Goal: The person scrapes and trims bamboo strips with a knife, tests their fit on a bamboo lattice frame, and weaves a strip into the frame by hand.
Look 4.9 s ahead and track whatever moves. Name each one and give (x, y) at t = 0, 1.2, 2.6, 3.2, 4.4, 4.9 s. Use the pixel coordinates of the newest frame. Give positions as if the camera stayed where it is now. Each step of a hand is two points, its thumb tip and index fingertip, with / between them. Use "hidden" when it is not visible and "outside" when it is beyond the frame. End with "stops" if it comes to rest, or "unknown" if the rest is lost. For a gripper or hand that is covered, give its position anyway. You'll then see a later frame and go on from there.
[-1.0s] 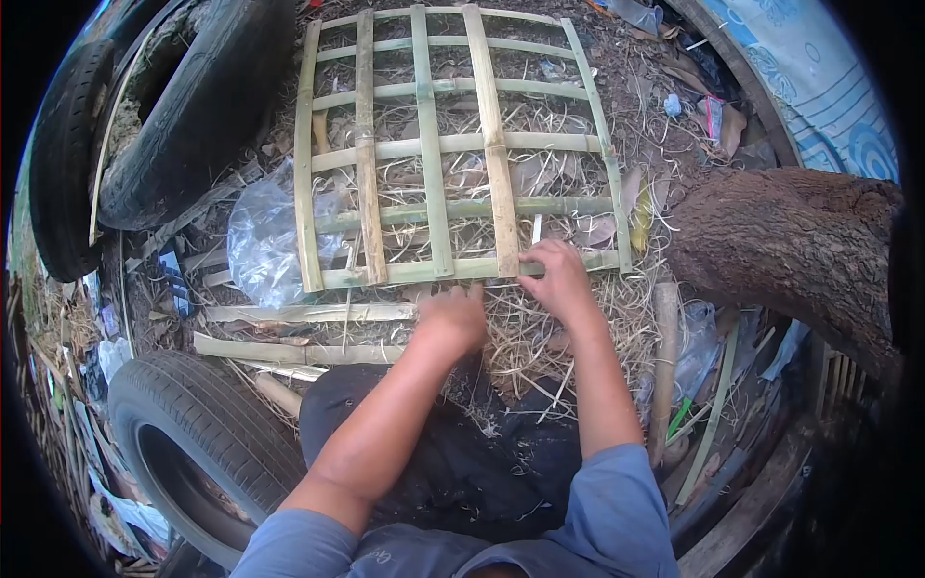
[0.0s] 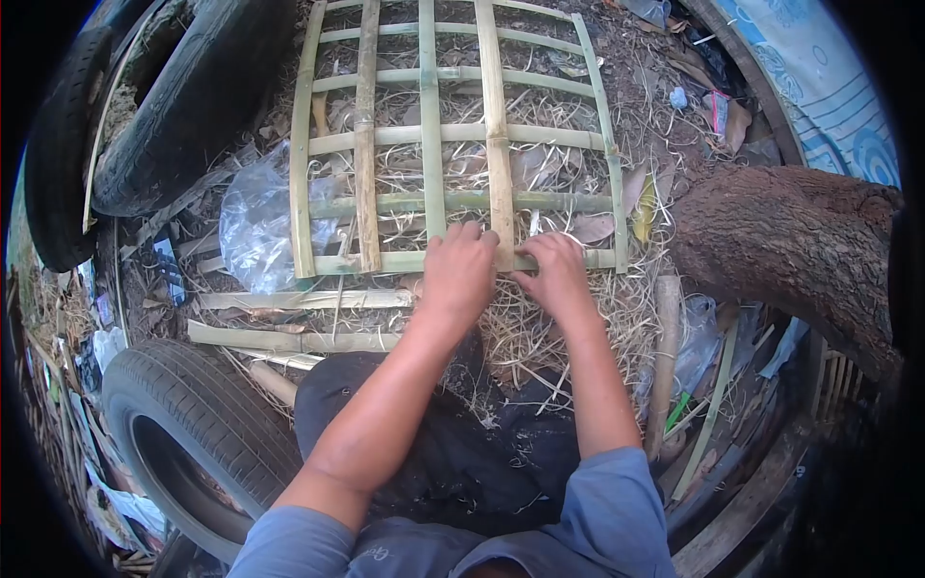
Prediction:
pale yellow bamboo strip: (496, 130) (496, 132) (493, 111) (493, 111) (493, 111) (498, 132)
left hand: (486, 269)/(492, 246) (489, 278)/(513, 225) (498, 273)/(514, 227) (500, 274)/(514, 225) (495, 255)/(510, 212) (491, 247)/(513, 206)
right hand: (518, 276)/(521, 250) (509, 277)/(508, 261) (568, 419)/(578, 395) (567, 322)/(573, 288) (455, 97)/(453, 100) (463, 68)/(469, 69)

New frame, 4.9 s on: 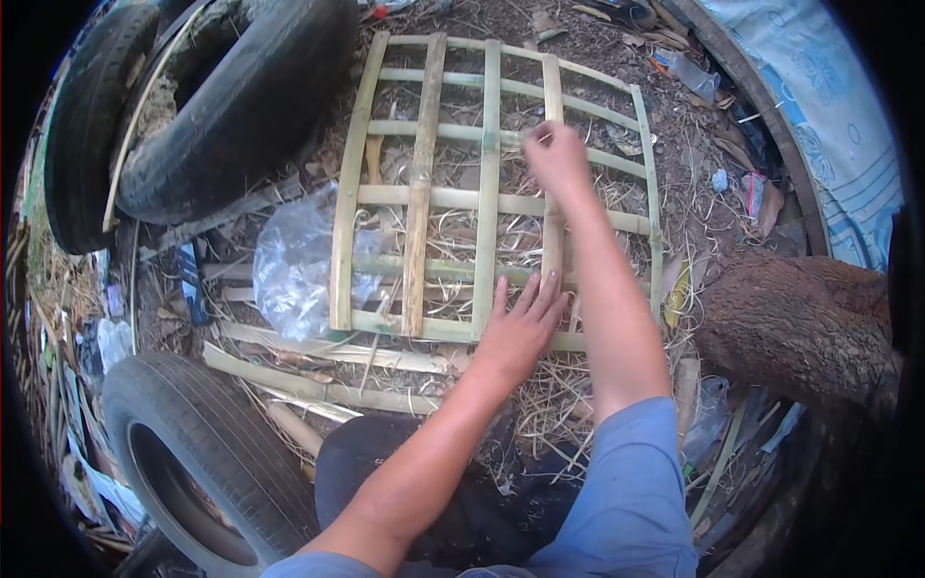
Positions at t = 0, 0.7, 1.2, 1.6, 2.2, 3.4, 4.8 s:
pale yellow bamboo strip: (554, 210) (555, 180) (555, 188) (558, 210) stops
left hand: (535, 329)/(563, 291) (502, 340)/(509, 295) (523, 331)/(511, 319) (486, 313)/(481, 293) (530, 328)/(554, 271) (538, 334)/(561, 273) (534, 357)/(566, 276)
right hand: (530, 140)/(534, 140) (567, 277)/(576, 282) (551, 310)/(556, 310) (556, 337)/(557, 338) (543, 331)/(565, 304) (549, 337)/(569, 303) (555, 358)/(563, 331)

